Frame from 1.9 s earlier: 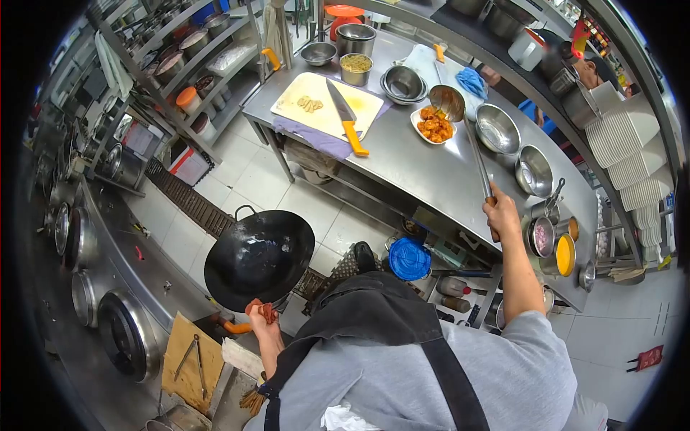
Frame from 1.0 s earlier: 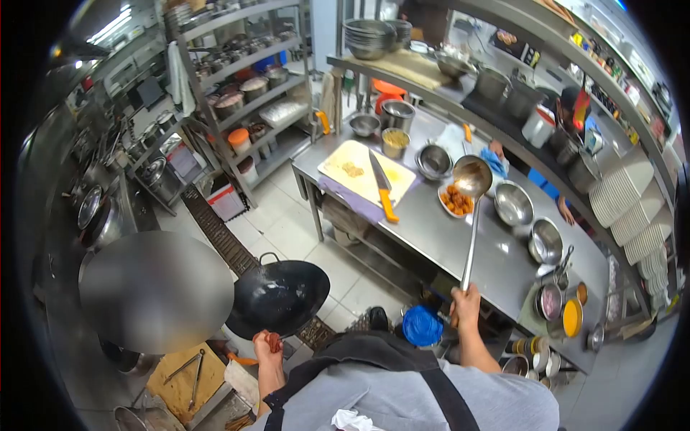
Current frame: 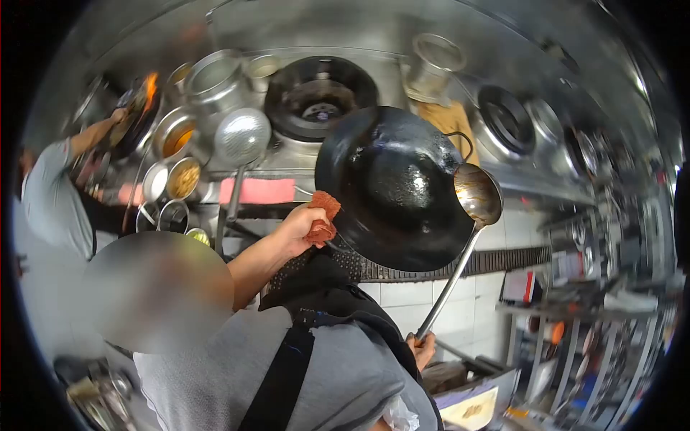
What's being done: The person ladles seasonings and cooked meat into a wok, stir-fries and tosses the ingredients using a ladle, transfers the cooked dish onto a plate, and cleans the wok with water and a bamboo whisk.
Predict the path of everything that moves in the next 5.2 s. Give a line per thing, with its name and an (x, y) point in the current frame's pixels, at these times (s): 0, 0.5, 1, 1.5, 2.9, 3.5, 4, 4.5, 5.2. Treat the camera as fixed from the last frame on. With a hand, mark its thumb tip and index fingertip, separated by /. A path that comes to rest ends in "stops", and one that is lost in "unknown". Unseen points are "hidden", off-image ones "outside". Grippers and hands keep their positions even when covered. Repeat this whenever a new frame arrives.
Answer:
black wok: (395, 187) (318, 99) (319, 90) stops
steel ladle with wooden handle: (466, 253) (346, 66) (265, 60) (252, 38) (380, 75) (369, 106) (375, 112) (370, 107) (256, 41)
red-brown cloth: (322, 217) (284, 136) (283, 131) (265, 164) (257, 185) stops
left hand: (326, 217)/(331, 212) (285, 128)/(285, 125) (284, 120)/(289, 126) (267, 166)/(257, 162) (287, 225)/(271, 227) (375, 227)/(374, 221) (376, 227)/(375, 224) (323, 113)/(322, 109) (286, 126)/(283, 116)
right hand: (411, 333)/(419, 333) (362, 159)/(367, 143) (287, 60)/(288, 56) (280, 52)/(281, 45) (411, 107)/(407, 94) (404, 154)/(401, 133) (409, 155)/(405, 134) (406, 152)/(404, 138) (287, 61)/(285, 53)

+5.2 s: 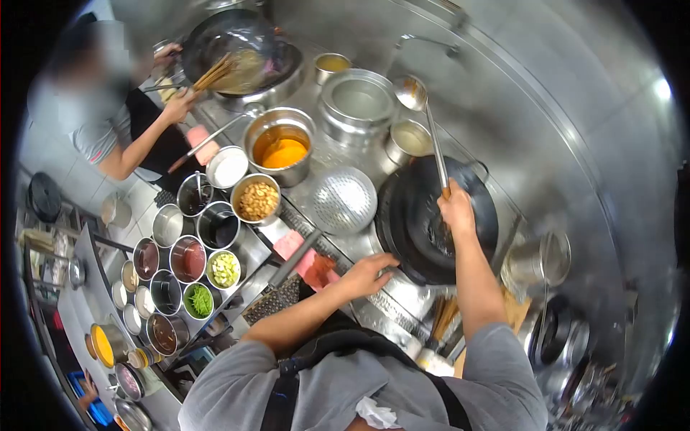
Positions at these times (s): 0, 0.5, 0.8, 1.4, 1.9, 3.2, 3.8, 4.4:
steel ladle with wooden handle: (433, 136) (378, 120) (415, 136) (482, 269) (439, 272) (427, 240) (434, 235) (436, 240)
bamboo whisk: (441, 326) (441, 326) (441, 326) (441, 326) (441, 326) (466, 228) (467, 238) (475, 224)
left hand: (390, 273)/(396, 260) (293, 256)/(293, 249) (330, 261)/(333, 251) (410, 294)/(423, 273) (432, 314)/(427, 302) (388, 242)/(382, 237) (400, 235)/(393, 231) (397, 240)/(394, 232)
right hand: (445, 194)/(449, 180) (386, 128)/(387, 131) (431, 158)/(426, 160) (480, 302)/(479, 297) (447, 316)/(447, 305) (488, 248)/(485, 239) (486, 260)/(486, 245) (484, 257)/(490, 241)

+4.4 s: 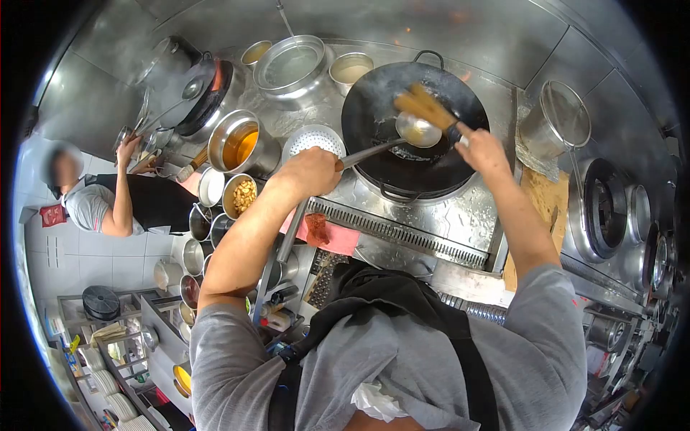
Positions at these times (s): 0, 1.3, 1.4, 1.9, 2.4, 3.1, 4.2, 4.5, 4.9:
steel ladle with wooden handle: (377, 150) (373, 159) (375, 160) (370, 164) (373, 166) (376, 186) (391, 195) (381, 158) (492, 160)
bamboo whisk: (436, 113) (467, 110) (469, 96) (447, 139) (428, 138) (441, 118) (443, 123) (493, 142) (507, 248)
left hand: (331, 169)/(330, 164) (325, 204)/(323, 194) (326, 204)/(324, 192) (335, 208)/(336, 216) (330, 197)/(334, 185) (326, 230)/(342, 231) (360, 230)/(371, 233) (350, 221)/(345, 208) (439, 200)/(441, 175)
right hand: (460, 143)/(460, 123) (492, 143)/(494, 121) (496, 135)/(501, 114) (484, 168)/(482, 147) (457, 151)/(455, 137) (470, 141)/(471, 124) (472, 160)/(475, 143) (517, 178)/(521, 163) (510, 282)/(512, 274)

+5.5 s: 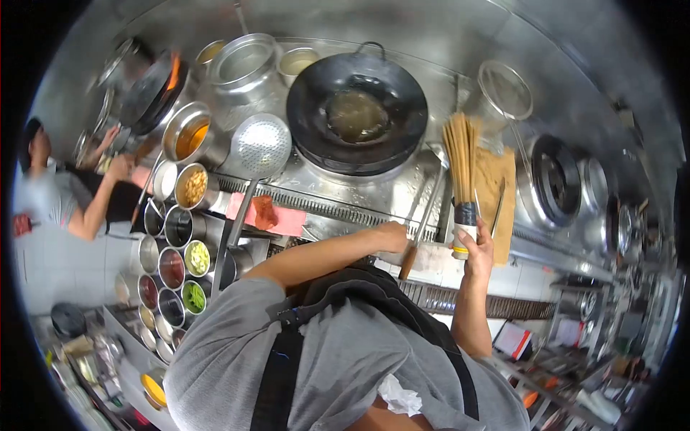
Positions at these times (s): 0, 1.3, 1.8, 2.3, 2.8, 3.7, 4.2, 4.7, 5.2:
red-brown cloth: (263, 212) (259, 201) (255, 201) (249, 194) (286, 178) (276, 210) (255, 234) (238, 224) (243, 188)
bamboo whisk: (463, 181) (322, 99) (330, 80) (359, 77) (428, 121) (384, 138) (357, 123) (342, 128) (313, 87)
left hand: (400, 238)/(405, 224) (271, 215)/(257, 197) (266, 210)/(258, 199) (256, 199)/(267, 199) (291, 164)/(295, 168) (276, 192)/(285, 199) (267, 229)/(270, 225) (250, 221)/(252, 219) (257, 191)/(259, 189)
right hand: (461, 230)/(470, 213) (347, 115)/(351, 99) (342, 103)/(350, 92) (377, 94)/(381, 83) (457, 137)/(460, 127) (413, 139)/(410, 125) (387, 116)/(386, 103) (378, 142)/(379, 127) (335, 105)/(345, 94)

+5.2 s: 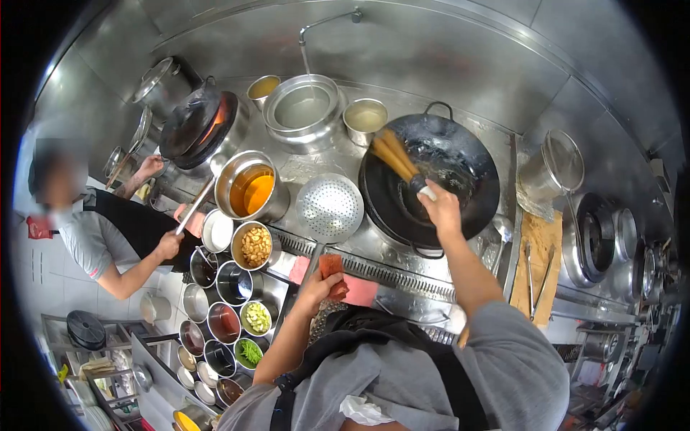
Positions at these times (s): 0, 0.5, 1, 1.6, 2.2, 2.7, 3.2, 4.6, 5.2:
black wok: (432, 181) (433, 180) (428, 195) (415, 184) (443, 187) (431, 188) (425, 191) (432, 183) (432, 183)
steel ladle with wooden handle: (493, 272) (493, 272) (493, 272) (493, 272) (493, 272) (493, 272) (493, 272) (326, 107) (359, 131)
red-brown cloth: (332, 274) (415, 250) (403, 259) (370, 226) (388, 248) (377, 240) (384, 254) (338, 274) (337, 270)
bamboo whisk: (402, 164) (513, 181) (489, 241) (442, 266) (440, 253) (493, 241) (474, 277) (472, 286) (472, 286)
left hand: (340, 271)/(339, 266) (420, 233)/(426, 248) (408, 250)/(412, 251) (371, 225)/(371, 219) (385, 255)/(383, 231) (373, 244)/(371, 226) (388, 254)/(387, 250) (343, 279)/(324, 266) (339, 277)/(317, 260)
right hand: (426, 188)/(435, 176) (535, 221)/(544, 208) (518, 285)/(525, 267) (478, 309)/(481, 291) (475, 295)/(477, 276) (508, 285)/(512, 270) (475, 314)/(484, 300) (337, 128)/(340, 124) (383, 149)/(376, 149)

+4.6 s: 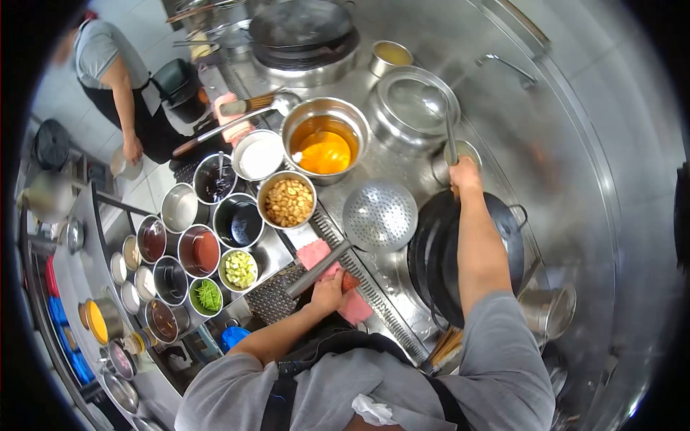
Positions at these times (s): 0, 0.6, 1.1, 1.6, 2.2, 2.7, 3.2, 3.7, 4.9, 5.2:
steel ladle with wooden handle: (450, 131) (478, 192) (501, 288) (467, 304) (437, 151) (425, 117) (449, 130) (570, 149) (535, 156) (543, 176)
bamboo whisk: (444, 351) (444, 351) (444, 351) (444, 351) (444, 351) (444, 351) (444, 351) (444, 351) (442, 357) (459, 359)
fine mesh strainer with long handle: (562, 312) (562, 312) (562, 312) (562, 312) (564, 313) (567, 281) (590, 294) (564, 325) stops
left hand: (351, 290)/(341, 266) (349, 287)/(341, 259) (397, 325)/(400, 301) (450, 348)/(453, 342) (414, 197)/(409, 189) (420, 130)/(420, 132) (451, 121)/(445, 125) (562, 151)/(560, 150) (537, 155)/(535, 152) (523, 189)/(523, 188)
right hand: (452, 163)/(455, 161) (496, 236)/(487, 228) (495, 332)/(494, 323) (478, 368)/(481, 358) (526, 367)/(524, 369) (545, 324)/(548, 314) (542, 351)/(545, 345) (541, 372)/(536, 368) (417, 378)/(435, 375) (447, 383)/(459, 380)

